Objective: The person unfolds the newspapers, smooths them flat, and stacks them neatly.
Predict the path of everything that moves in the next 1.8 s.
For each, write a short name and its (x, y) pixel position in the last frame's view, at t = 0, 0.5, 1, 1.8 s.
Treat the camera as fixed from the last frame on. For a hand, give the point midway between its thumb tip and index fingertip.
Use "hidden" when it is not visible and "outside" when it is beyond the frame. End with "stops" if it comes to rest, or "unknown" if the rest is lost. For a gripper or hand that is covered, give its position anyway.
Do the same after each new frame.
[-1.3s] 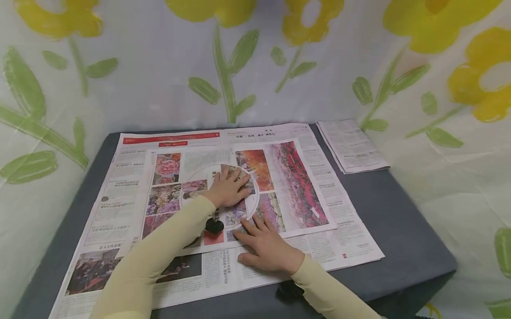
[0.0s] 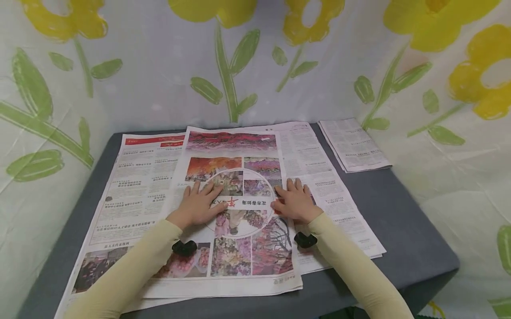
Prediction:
left hand: (221, 194) (225, 195) (226, 195) (288, 229)
right hand: (269, 194) (271, 185) (286, 190) (288, 189)

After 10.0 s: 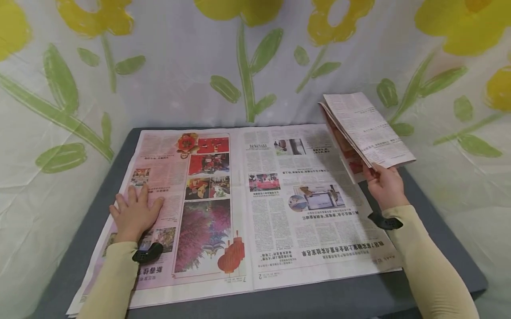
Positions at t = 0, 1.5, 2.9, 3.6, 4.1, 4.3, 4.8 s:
newspaper with red masthead and orange page: (366, 133) (271, 192) (264, 191) (289, 184) (294, 188) stops
right hand: (365, 159) (246, 217) (263, 191) (335, 191) (363, 198) (378, 198) (297, 216)

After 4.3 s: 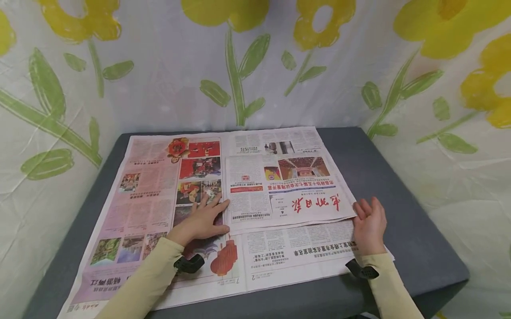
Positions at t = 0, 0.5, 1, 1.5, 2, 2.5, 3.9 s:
newspaper with red masthead and orange page: (284, 189) (285, 187) (286, 189) (280, 188) (257, 182) (241, 189) (243, 191)
left hand: (226, 211) (264, 213) (264, 213) (264, 221) (271, 229) (278, 227) (252, 205)
right hand: (366, 195) (289, 216) (282, 225) (286, 212) (279, 195) (268, 184) (285, 195)

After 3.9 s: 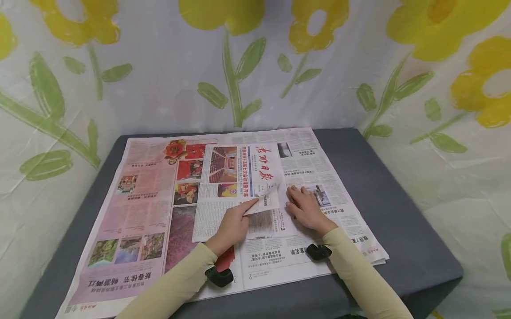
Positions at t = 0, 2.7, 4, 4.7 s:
newspaper with red masthead and orange page: (240, 191) (221, 193) (228, 195) (250, 211)
right hand: (281, 195) (291, 212) (254, 214) (236, 261)

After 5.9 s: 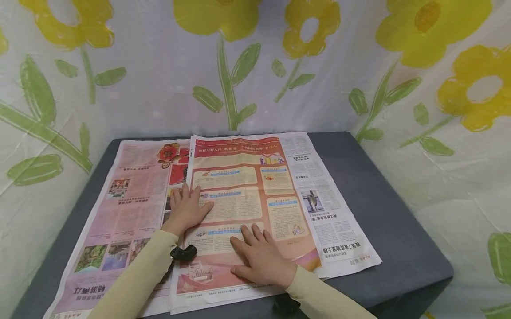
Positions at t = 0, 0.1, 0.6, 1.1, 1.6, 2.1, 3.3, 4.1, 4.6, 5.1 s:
newspaper with red masthead and orange page: hidden (243, 211) (248, 211) (248, 212) (248, 212) (243, 212) (276, 209) (277, 215) (279, 211) (279, 212)

